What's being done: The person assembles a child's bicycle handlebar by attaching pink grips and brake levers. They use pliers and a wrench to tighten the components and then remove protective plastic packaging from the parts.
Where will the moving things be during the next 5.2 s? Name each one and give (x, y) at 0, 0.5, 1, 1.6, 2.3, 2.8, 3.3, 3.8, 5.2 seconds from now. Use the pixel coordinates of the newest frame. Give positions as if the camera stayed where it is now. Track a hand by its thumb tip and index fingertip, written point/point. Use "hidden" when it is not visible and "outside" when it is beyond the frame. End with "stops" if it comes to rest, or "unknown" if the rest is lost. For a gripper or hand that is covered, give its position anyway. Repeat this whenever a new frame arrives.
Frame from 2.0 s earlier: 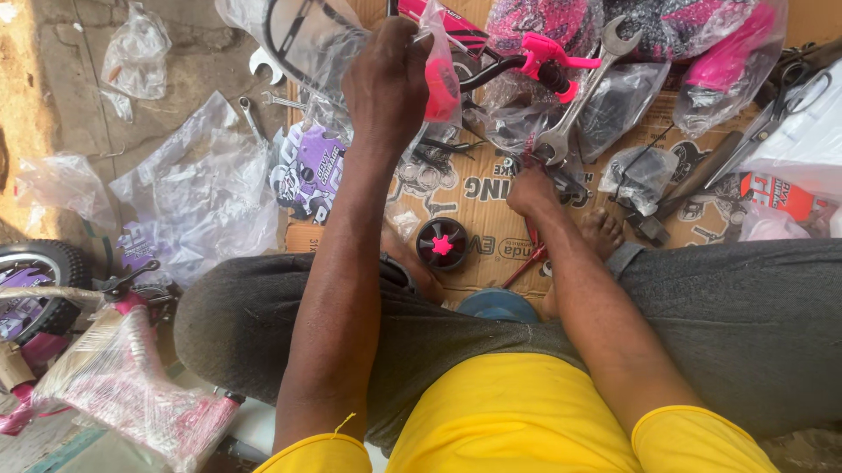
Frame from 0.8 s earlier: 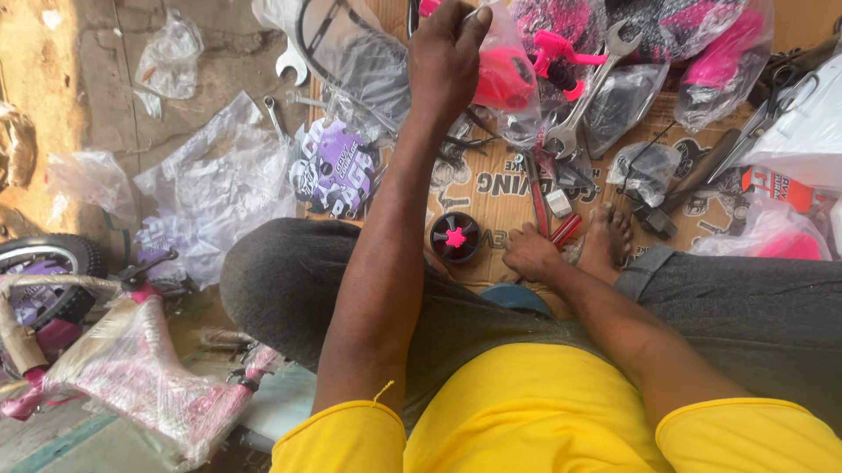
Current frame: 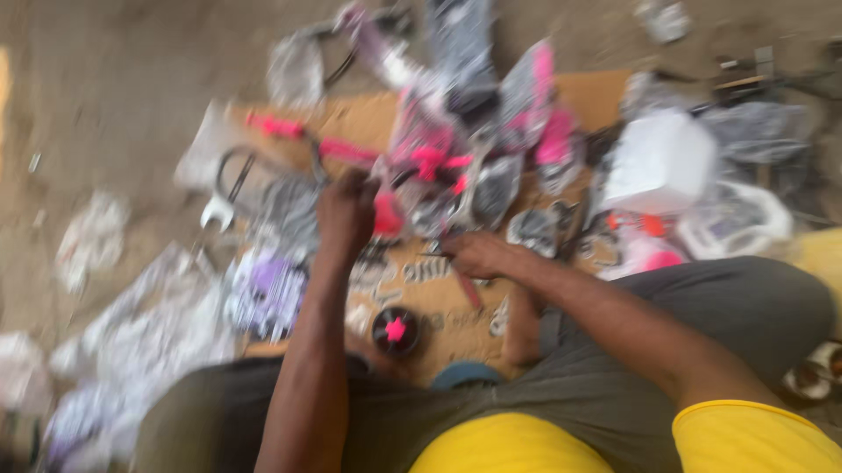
pink plastic part in clear bag: (385, 210) (450, 203) (464, 218) (442, 181) (460, 191) (446, 185) (438, 153) (441, 109) (416, 199)
left hand: (374, 180)/(368, 178) (445, 166)/(437, 167) (460, 183)/(449, 185) (436, 136)/(427, 154) (374, 104)/(385, 104) (425, 157)/(446, 166) (410, 153)/(419, 157) (429, 148)/(417, 126) (401, 197)/(407, 201)
right hand: (458, 262)/(452, 258) (461, 187)/(468, 193) (490, 175)/(487, 172) (414, 203)/(426, 166) (445, 185)/(452, 157) (480, 153)/(480, 154) (476, 153)/(480, 153) (456, 167)/(447, 162) (448, 195)/(444, 200)

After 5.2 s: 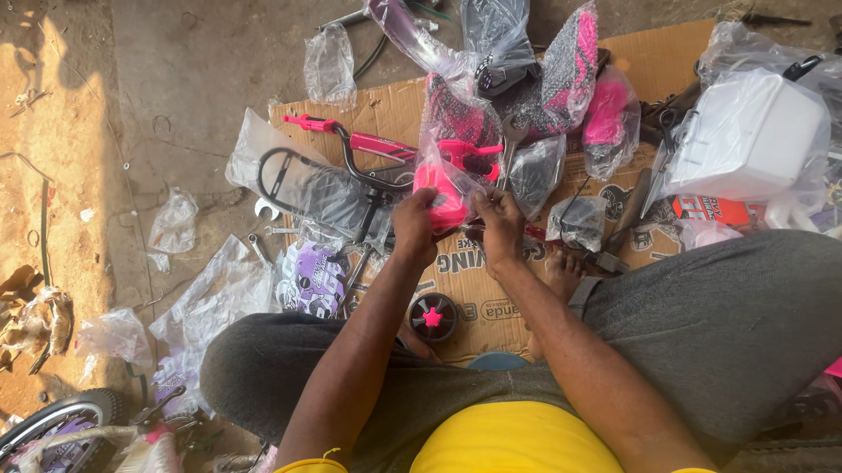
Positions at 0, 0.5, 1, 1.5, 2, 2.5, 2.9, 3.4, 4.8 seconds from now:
pink plastic part in clear bag: (445, 191) (432, 215) (443, 240) (427, 253) (428, 217) (504, 170) (718, 214) (690, 206) (690, 206)
black handlebar with pink grips and levers: (378, 181) (378, 181) (378, 181) (378, 181) (378, 181) (378, 181) (378, 181) (386, 174) (360, 183)
left hand: (431, 188)/(439, 191) (420, 208)/(427, 213) (443, 232)/(450, 220) (433, 238)/(434, 228) (425, 209)/(415, 188) (501, 167)/(488, 145) (617, 195)/(598, 168) (383, 204)/(360, 192) (406, 161)/(370, 140)
right hand: (478, 186)/(475, 190) (455, 220)/(446, 189) (467, 201)/(468, 176) (442, 232)/(447, 203) (463, 219)/(459, 199) (478, 215)/(481, 205) (489, 197)/(488, 185) (464, 181)/(470, 193) (438, 256)/(426, 227)

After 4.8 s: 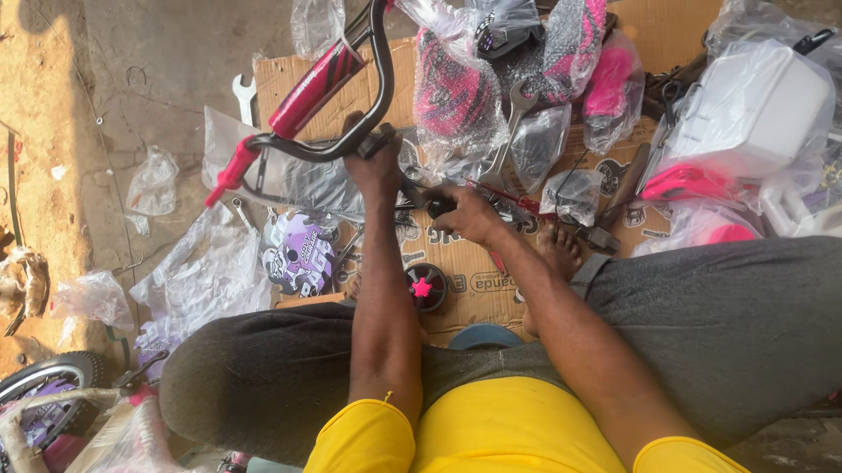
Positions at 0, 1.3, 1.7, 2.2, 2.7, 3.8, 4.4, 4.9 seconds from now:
black handlebar with pink grips and levers: (349, 141) (454, 137) (681, 108) outside outside (810, 187) stops
red screwdriver: (524, 205) hidden hidden hidden hidden hidden (474, 129) (478, 69)
left hand: (398, 125)/(361, 101) (485, 159)/(459, 116) (591, 169)/(579, 95) (573, 172)/(566, 153) (539, 161)/(533, 142) (505, 123)/(490, 101) (417, 115)/(395, 86) (472, 145)/(456, 110)
right hand: (429, 226)/(418, 197) (469, 185)/(472, 168) (580, 138)/(588, 142) (756, 136)/(774, 147) (752, 165)/(752, 175) (506, 207)/(501, 180) (471, 126)/(459, 115) (461, 105)/(457, 97)

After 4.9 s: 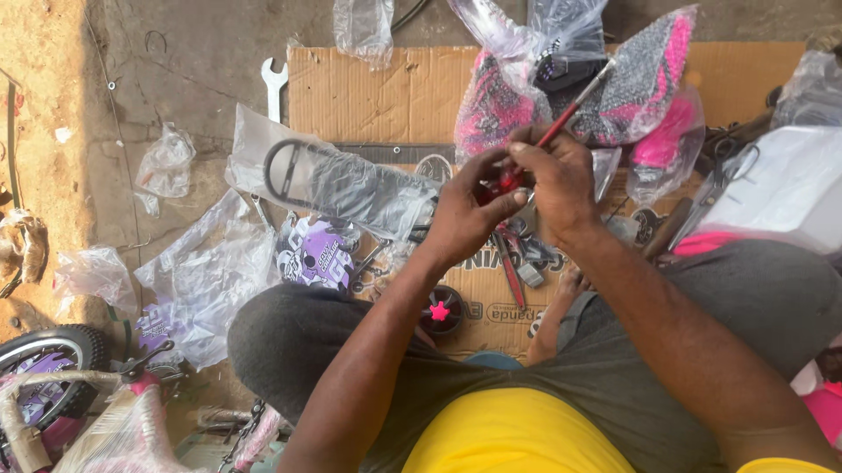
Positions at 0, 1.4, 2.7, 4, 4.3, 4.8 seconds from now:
red screwdriver: (550, 131) (458, 178) (481, 211) (481, 208) (480, 216) (483, 233)
purple printed disc: (316, 255) (316, 255) hidden (248, 268) (272, 260) (272, 257)
left hand: (522, 196)/(507, 150) (471, 199)/(461, 189) (441, 267)/(447, 226) (297, 300)/(291, 298) (343, 277)/(342, 273) (381, 267)/(383, 260)
right hand: (515, 149)/(512, 140) (445, 177)/(450, 174) (475, 213)/(457, 223) (480, 189)/(476, 200) (473, 188)/(472, 201) (466, 200)/(467, 214)

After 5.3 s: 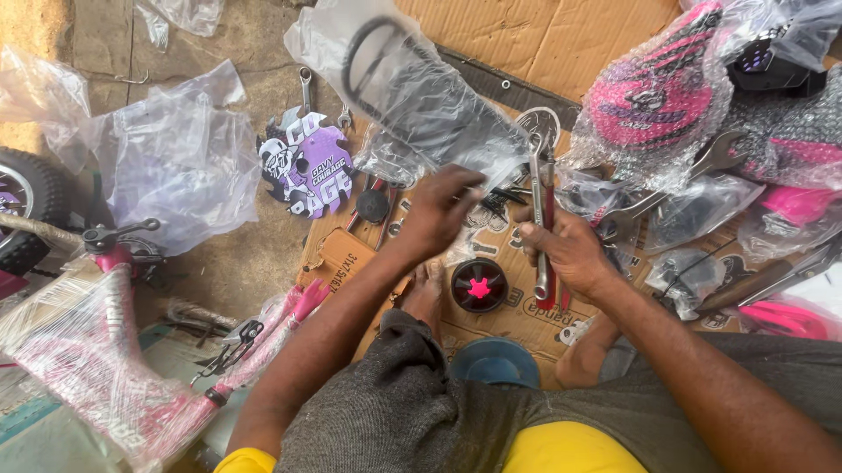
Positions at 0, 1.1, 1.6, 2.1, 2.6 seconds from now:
red screwdriver: (549, 223) (582, 208) outside outside hidden
silver socket wrench: (538, 217) (605, 188) outside outside hidden
metal pliers: (345, 121) (345, 121) outside (543, 40) (528, 82)
left hand: (472, 196)/(478, 181) (368, 185)/(356, 181) outside (552, 49)/(547, 35) (531, 89)/(527, 65)
right hand: (523, 228)/(517, 219) (562, 194)/(554, 185) outside outside outside

